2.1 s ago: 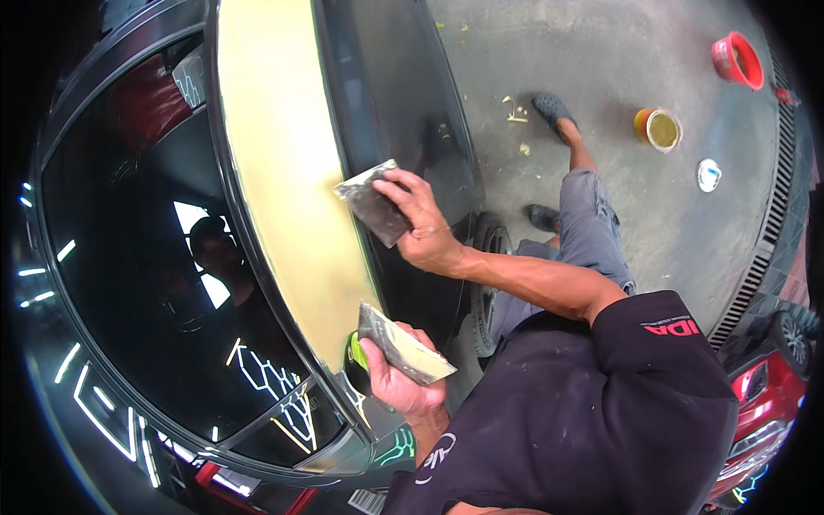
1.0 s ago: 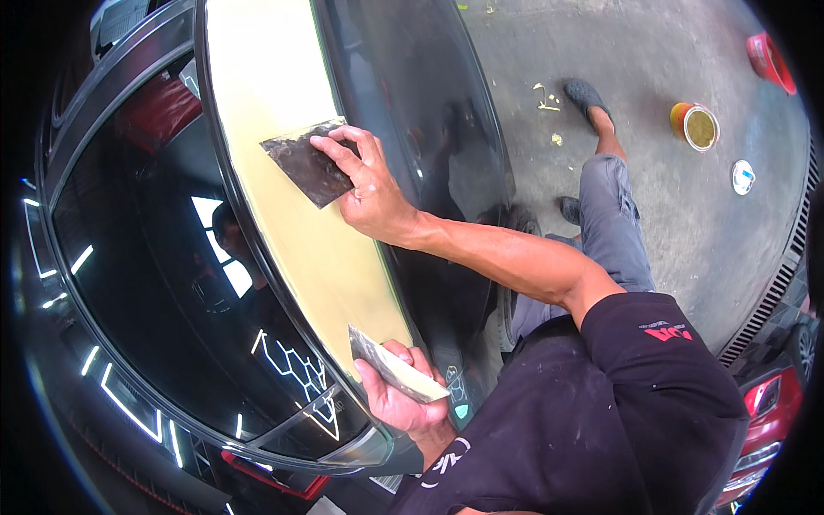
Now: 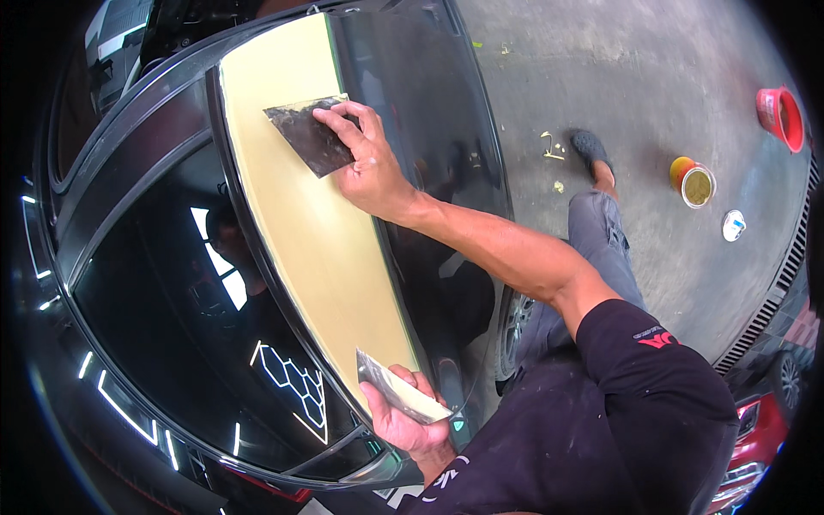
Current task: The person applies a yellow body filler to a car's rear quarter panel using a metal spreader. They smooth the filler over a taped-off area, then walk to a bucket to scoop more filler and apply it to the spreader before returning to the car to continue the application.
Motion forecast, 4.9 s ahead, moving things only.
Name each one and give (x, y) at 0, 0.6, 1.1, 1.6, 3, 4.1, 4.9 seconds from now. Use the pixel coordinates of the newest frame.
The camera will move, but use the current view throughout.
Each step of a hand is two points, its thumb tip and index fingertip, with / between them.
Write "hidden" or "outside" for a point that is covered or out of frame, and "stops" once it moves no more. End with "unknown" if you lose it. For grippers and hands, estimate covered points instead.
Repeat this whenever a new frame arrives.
dark metal spreader: (313, 134) (315, 126) (463, 34) (634, 275) (635, 458) (452, 390) (470, 200)
metal spreader with yellow filler: (400, 390) (400, 397) (432, 342) (577, 347) (580, 482) (457, 461) (476, 412)
left hand: (354, 388)/(398, 382) (356, 395)/(396, 390) (387, 345)/(407, 320) (534, 324)/(570, 306) (573, 487)/(574, 477) (439, 463)/(451, 459) (454, 408)/(457, 395)
right hand: (348, 159)/(319, 117) (339, 150)/(321, 112) (465, 42)/(462, 47) (635, 274)/(598, 224) (645, 465)/(648, 455) (464, 399)/(460, 384) (483, 228)/(477, 202)

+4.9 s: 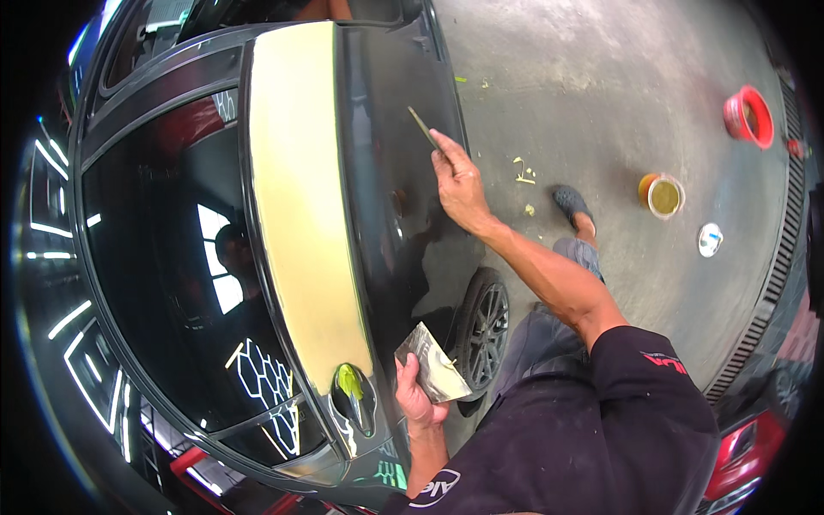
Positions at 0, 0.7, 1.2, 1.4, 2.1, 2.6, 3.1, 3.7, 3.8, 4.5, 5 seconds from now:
dark metal spreader: (425, 130) (418, 233) (443, 436) (449, 462) (396, 349) (379, 286) (389, 349) (320, 338) (314, 328) (306, 299) (300, 275)
metal spreader with yellow filler: (433, 366) (372, 374) (391, 454) (404, 428) (465, 420) (357, 377) (345, 431) (356, 435) (360, 436) (356, 428) (349, 418)
left hand: (407, 356)/(411, 340) (339, 384)/(334, 360) (373, 460)/(369, 440) (378, 436)/(383, 418) (420, 396)/(437, 387) (325, 376)/(318, 355) (326, 444)/(324, 430) (335, 444)/(333, 430) (338, 443)/(337, 431) (328, 435)/(329, 420) (319, 422)/(322, 406)
right hand: (437, 154)/(432, 134) (477, 232)/(406, 236) (488, 431)/(437, 453) (494, 455)/(444, 485) (423, 360)/(416, 338) (414, 281)/(370, 281) (383, 355)/(388, 338) (356, 361)/(316, 350) (348, 351)/(308, 340) (341, 326)/(301, 318) (334, 306)/(296, 299)

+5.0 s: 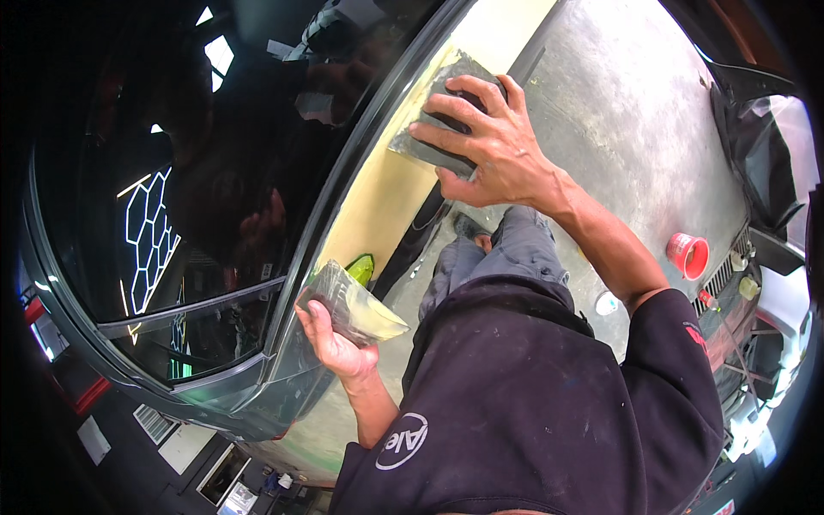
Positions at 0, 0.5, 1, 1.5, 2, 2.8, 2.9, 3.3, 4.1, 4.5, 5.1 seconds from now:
dark metal spreader: (448, 116) (457, 86) (468, 72) (485, 53) (495, 31) outside outside outside outside outside outside
metal spreader with yellow filler: (353, 306) (358, 294) (362, 278) (371, 261) (385, 244) (411, 199) (412, 196) (427, 177) (448, 147) (460, 125) (469, 115)
left hand: (305, 304)/(307, 282) (313, 290)/(309, 267) (315, 268)/(317, 251) (323, 247)/(329, 234) (336, 231)/(337, 214) (364, 188)/(366, 166) (365, 185)/(368, 164) (380, 157)/(380, 148) (402, 121)/(399, 121) (414, 96)/(412, 99) (421, 85)/(419, 89)
right hand: (453, 167)/(420, 133) (468, 139)/(430, 104) (475, 127)/(441, 91) (491, 105)/(457, 67) (504, 78)/(472, 39) (526, 46)/(494, 10) (525, 45)/(494, 9) (529, 37)/(502, 4) (547, 14)/outside (549, 4)/outside outside

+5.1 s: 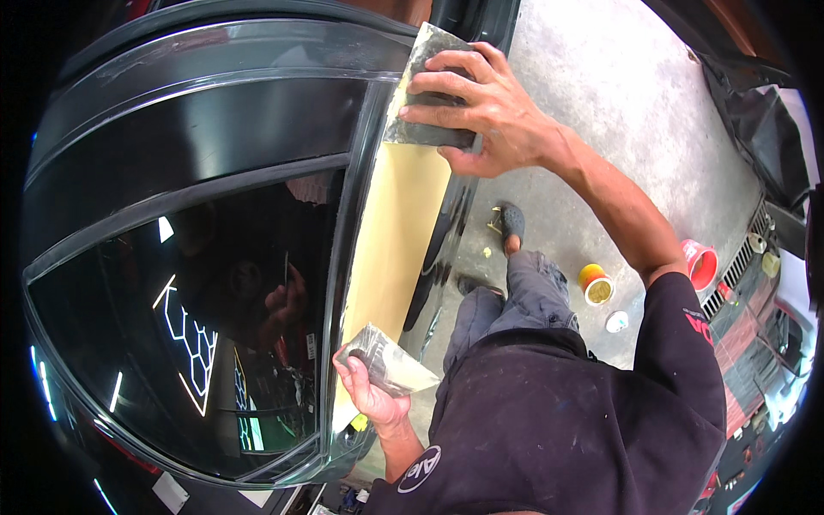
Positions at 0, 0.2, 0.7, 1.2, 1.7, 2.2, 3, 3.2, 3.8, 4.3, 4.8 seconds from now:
dark metal spreader: (435, 90) (480, 101) (500, 226) (451, 111) (444, 110) (430, 153) (408, 235) (406, 250) (401, 283) (436, 106) (418, 122)
metal spreader with yellow filler: (386, 362) (396, 340) (390, 302) (398, 350) (394, 360) (391, 367) (385, 390) (383, 393) (380, 397) (382, 383) (382, 376)
left hand: (345, 360)/(348, 345) (356, 335)/(357, 318) (350, 291)/(350, 271) (365, 346)/(364, 325) (359, 355)/(360, 340) (358, 363)/(360, 347) (355, 388)/(356, 371) (354, 391)/(353, 374) (350, 395)/(350, 377) (350, 381)/(351, 362) (350, 374)/(348, 353)
right hand: (463, 145)/(412, 124) (496, 156)/(458, 120) (530, 244)/(499, 229) (455, 139)/(427, 106) (448, 135)/(416, 106) (449, 180)/(401, 154) (428, 257)/(377, 246) (420, 270)/(375, 262) (419, 295)/(384, 287) (448, 132)/(427, 93) (440, 146)/(408, 113)

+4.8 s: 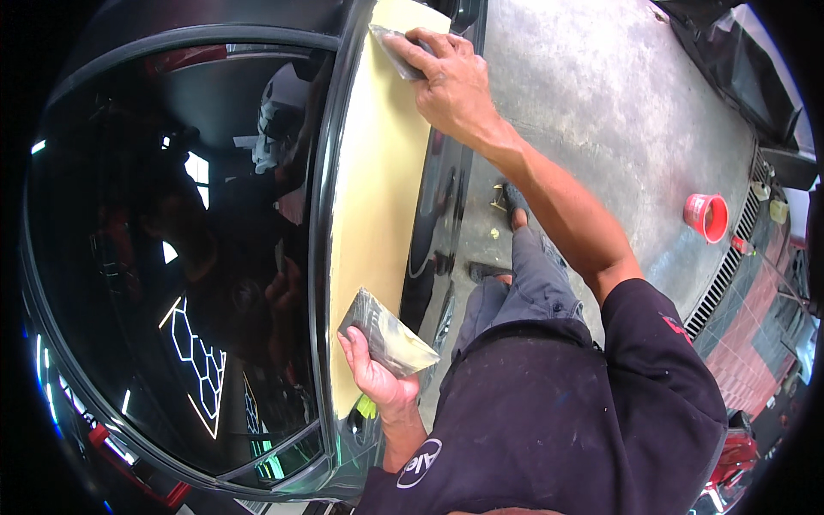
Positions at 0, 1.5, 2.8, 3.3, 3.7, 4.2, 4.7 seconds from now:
dark metal spreader: (399, 51) (376, 263) (369, 367) (428, 388) (460, 194) (419, 23) (408, 99)
metal spreader with yellow filler: (386, 336) (380, 397) (368, 436) (385, 387) (361, 390) (379, 347) (380, 354)
left hand: (348, 333)/(346, 313) (344, 396)/(345, 377) (333, 436)/(336, 421) (356, 382)/(361, 360) (322, 388)/(336, 366) (341, 343)/(343, 324) (341, 350)/(344, 329)
right hand: (423, 73)/(389, 42) (397, 289)/(350, 270) (389, 381)/(350, 377) (454, 401)/(419, 428) (477, 221)/(455, 189) (435, 41)/(415, 10) (419, 122)/(385, 93)

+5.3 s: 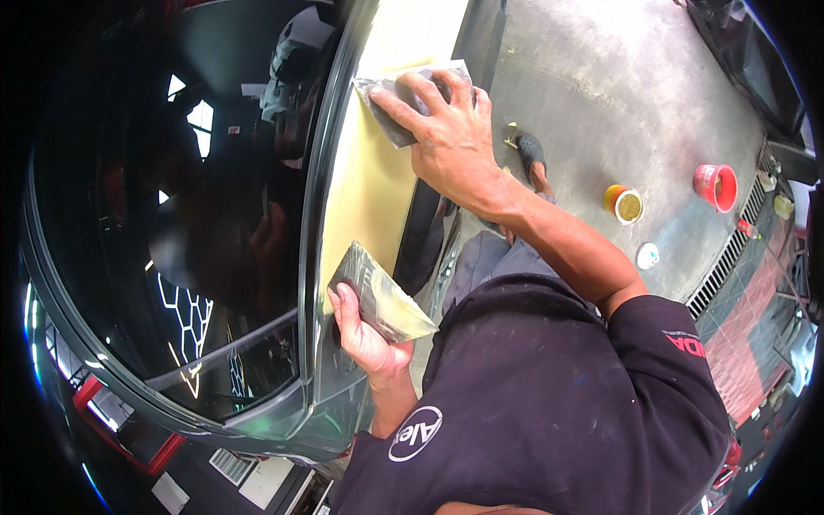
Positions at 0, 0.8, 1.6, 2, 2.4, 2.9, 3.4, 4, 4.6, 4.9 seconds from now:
dark metal spreader: (407, 99) (376, 236) (484, 235) outside outside outside (414, 51) (382, 155) (437, 82) (393, 132)
metal spreader with yellow filler: (380, 296) (365, 350) (392, 291) (400, 247) (424, 216) (426, 230) (414, 281) (393, 334) (378, 364) (377, 371)
left hand: (340, 289)/(342, 269) (313, 349)/(331, 333) (350, 278)/(362, 258) (359, 238)/(363, 215) (383, 203)/(388, 191) (387, 220)/(386, 207) (375, 273)/(378, 257) (357, 332)/(359, 316) (346, 365)/(346, 345) (344, 371)/(348, 356)
right hand: (430, 134)/(379, 96) (401, 263)/(348, 246) (511, 264)/(468, 270) (507, 1)/outside outside (446, 3)/outside (425, 86)/(395, 55) (395, 186)/(362, 171) (446, 99)/(419, 68) (417, 145)/(385, 112)

